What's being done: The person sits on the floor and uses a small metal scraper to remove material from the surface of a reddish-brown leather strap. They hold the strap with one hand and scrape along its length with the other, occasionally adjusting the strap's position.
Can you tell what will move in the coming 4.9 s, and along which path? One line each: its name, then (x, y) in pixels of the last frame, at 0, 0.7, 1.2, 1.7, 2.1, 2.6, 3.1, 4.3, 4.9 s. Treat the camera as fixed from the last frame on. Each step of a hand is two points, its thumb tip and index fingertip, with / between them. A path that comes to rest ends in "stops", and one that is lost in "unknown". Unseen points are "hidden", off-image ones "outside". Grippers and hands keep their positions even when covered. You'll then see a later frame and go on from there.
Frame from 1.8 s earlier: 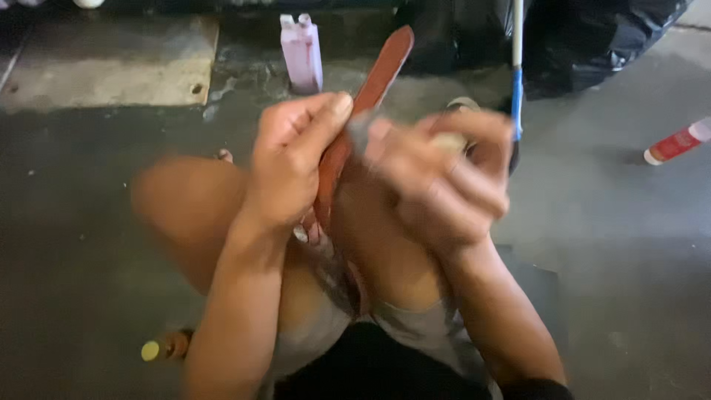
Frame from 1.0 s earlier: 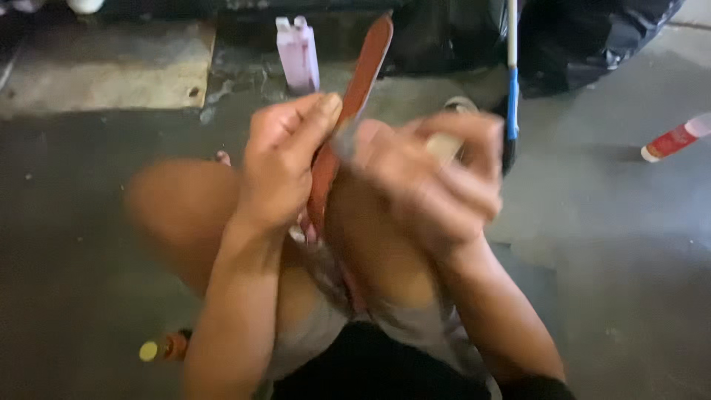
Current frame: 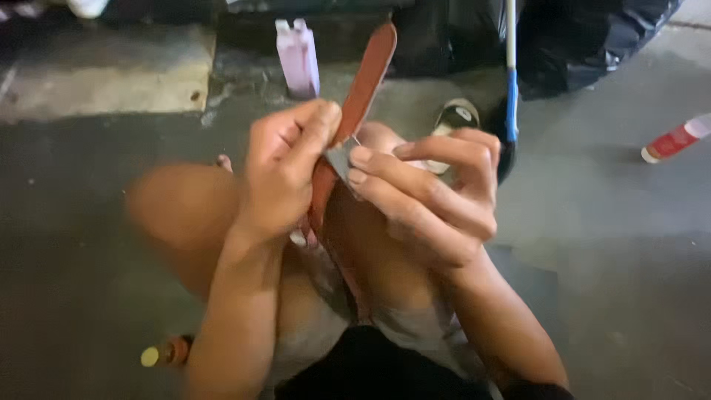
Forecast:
reddish-brown leather strap: (324, 178) (327, 186) (328, 177) (332, 180) (322, 174) (324, 179) (325, 178) (333, 174) (379, 216)
small flat grey scraper: (343, 161) (343, 163) (440, 100) (422, 122) (386, 191) (418, 133) (473, 32) (390, 208) (393, 219)
left hand: (331, 108)/(307, 153) (334, 111)/(316, 157) (333, 112)/(317, 160) (340, 108)/(321, 156) (324, 108)/(309, 160) (333, 118)/(317, 167) (332, 118)/(316, 169) (309, 124)/(316, 128) (429, 157)/(425, 200)
right hand: (382, 191)/(350, 180) (371, 167)/(364, 184) (461, 113)/(453, 100) (407, 121)/(409, 122) (398, 171)/(318, 199) (440, 116)/(353, 131) (477, 51)/(420, 8) (410, 213)/(386, 196) (393, 196)/(414, 224)

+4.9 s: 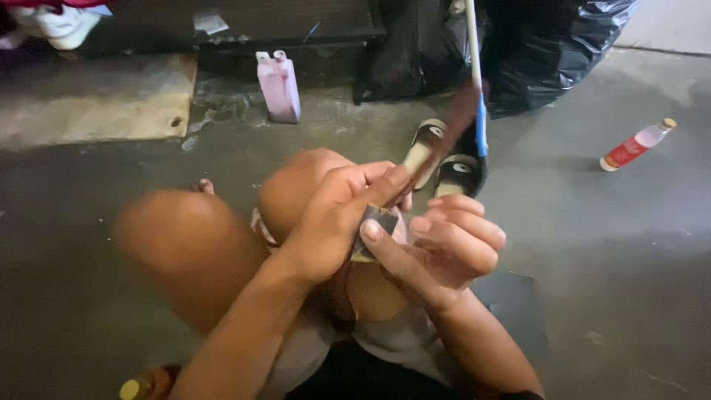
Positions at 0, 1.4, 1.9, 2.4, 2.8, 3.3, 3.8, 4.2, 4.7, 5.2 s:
reddish-brown leather strap: (361, 228) (372, 213) (379, 212) (393, 196) (388, 206) (384, 205) (382, 215) (376, 230) (381, 215) (374, 235)
small flat grey scraper: (374, 230) (395, 175) (400, 166) (443, 138) (416, 171) (420, 179) (417, 191) (404, 210) (468, 178) (397, 204)
left hand: (403, 172)/(402, 211) (397, 136)/(416, 167) (399, 145)/(422, 161) (396, 149)/(415, 144) (398, 153)/(414, 148) (402, 164)/(421, 155) (403, 165)/(425, 162) (408, 169)/(428, 166) (401, 157)/(419, 159) (402, 153)/(414, 153)
right hand: (373, 209)/(393, 233) (407, 179)/(380, 172) (426, 159)/(398, 176) (460, 152)/(423, 136) (423, 159)/(406, 173) (434, 136)/(458, 164) (450, 154)/(431, 176) (426, 201)/(401, 223) (493, 202)/(477, 153) (396, 206)/(409, 218)

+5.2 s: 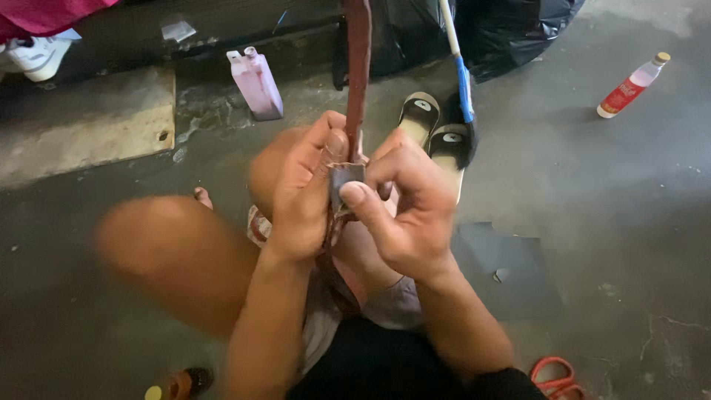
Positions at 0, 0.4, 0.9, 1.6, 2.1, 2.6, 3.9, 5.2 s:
small flat grey scraper: (347, 186) (327, 198) (357, 169) (374, 176) (378, 180) (389, 172) (393, 188) (378, 161)
left hand: (347, 132)/(363, 131) (326, 128)/(342, 141) (347, 142)/(357, 159) (349, 150)/(363, 165) (358, 160)/(377, 180) (360, 159)/(371, 180) (376, 171)/(379, 191) (353, 151)/(362, 195)
right hand: (344, 188)/(363, 199) (332, 189)/(354, 204) (361, 166)/(377, 192) (376, 185)/(401, 198) (377, 192)/(399, 209) (392, 174)/(403, 193) (389, 191)/(403, 205) (374, 160)/(391, 186)

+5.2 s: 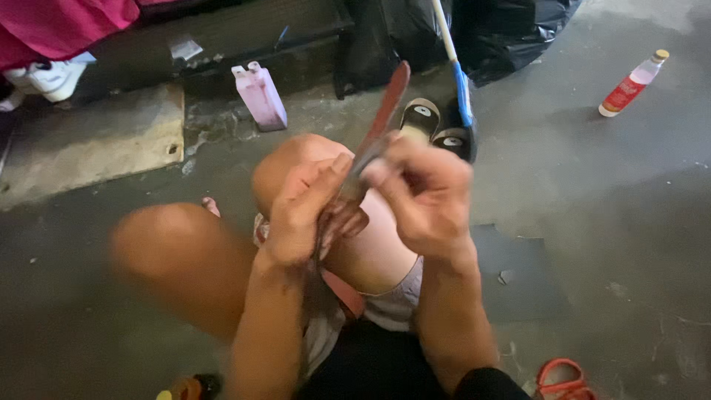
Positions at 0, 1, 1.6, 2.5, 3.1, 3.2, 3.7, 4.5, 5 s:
small flat grey scraper: (367, 164) (366, 178) (398, 147) (362, 172) (385, 146) (369, 171) (348, 186) (375, 144) (356, 185)
left hand: (344, 156)/(354, 197) (352, 163)/(342, 207) (352, 164)/(354, 207) (345, 159)/(348, 203) (345, 153)/(352, 202) (346, 161)/(350, 208) (333, 162)/(357, 198) (344, 154)/(342, 214) (350, 171)/(342, 221)
right hand: (363, 163)/(381, 188) (361, 172)/(392, 201) (409, 147)/(409, 179) (363, 165)/(380, 187) (397, 138)/(410, 178) (358, 165)/(388, 192) (334, 185)/(365, 199) (378, 139)/(387, 171) (357, 178)/(382, 195)

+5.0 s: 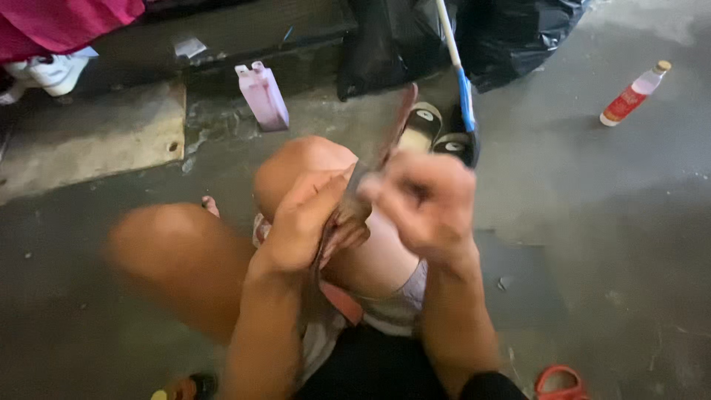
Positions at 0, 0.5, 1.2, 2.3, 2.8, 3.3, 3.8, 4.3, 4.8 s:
reddish-brown leather strap: (331, 224) (327, 232) (331, 227) (344, 213) (374, 217) (365, 220) (370, 224) stops
small flat grey scraper: (361, 187) (360, 197) (361, 184) (430, 147) (409, 130) (396, 170) (397, 174) (389, 214) (407, 173)
left hand: (356, 173)/(346, 223) (356, 170)/(349, 215) (357, 170)/(350, 217) (362, 164)/(352, 217) (368, 178)/(381, 196) (362, 166)/(386, 188) (368, 169)/(389, 189) (371, 171)/(386, 198) (369, 168)/(389, 195)
right hand: (363, 180)/(387, 198) (352, 195)/(385, 214) (365, 174)/(391, 194) (444, 145)/(438, 173) (416, 133)/(407, 164) (399, 167)/(410, 194) (393, 167)/(413, 197) (384, 214)/(419, 228) (407, 170)/(429, 200)

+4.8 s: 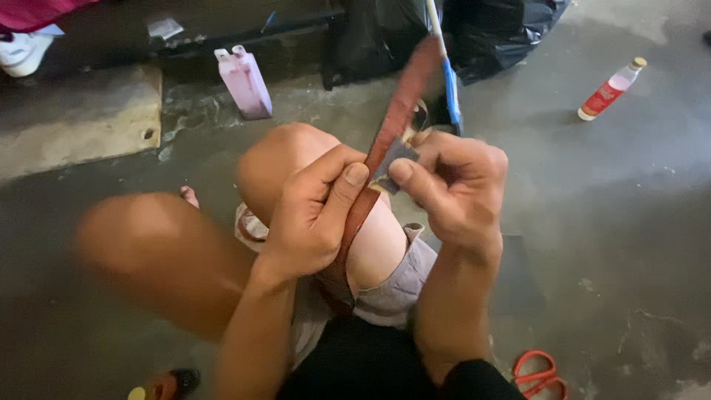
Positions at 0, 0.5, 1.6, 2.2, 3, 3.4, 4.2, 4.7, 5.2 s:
reddish-brown leather strap: (358, 216) (353, 215) (351, 216) (346, 217) (341, 214) (340, 219) (337, 219) (342, 216) (336, 221)
small flat grey scraper: (394, 164) (373, 206) (384, 166) (372, 189) (369, 184) (363, 185) (357, 193) (390, 163) (371, 192)
left hand: (356, 160)/(376, 187) (352, 161)/(369, 195) (353, 169)/(365, 186) (349, 166)/(365, 181) (344, 165)/(356, 189) (344, 163)/(358, 185) (337, 166)/(349, 185) (346, 167)/(364, 169) (344, 177)/(366, 168)
right hand: (394, 161)/(416, 191) (367, 204)/(399, 221) (384, 165)/(412, 191) (366, 188)/(397, 205) (360, 181)/(393, 203) (357, 182)/(389, 204) (355, 194)/(386, 212) (386, 159)/(418, 193) (364, 191)/(401, 211)

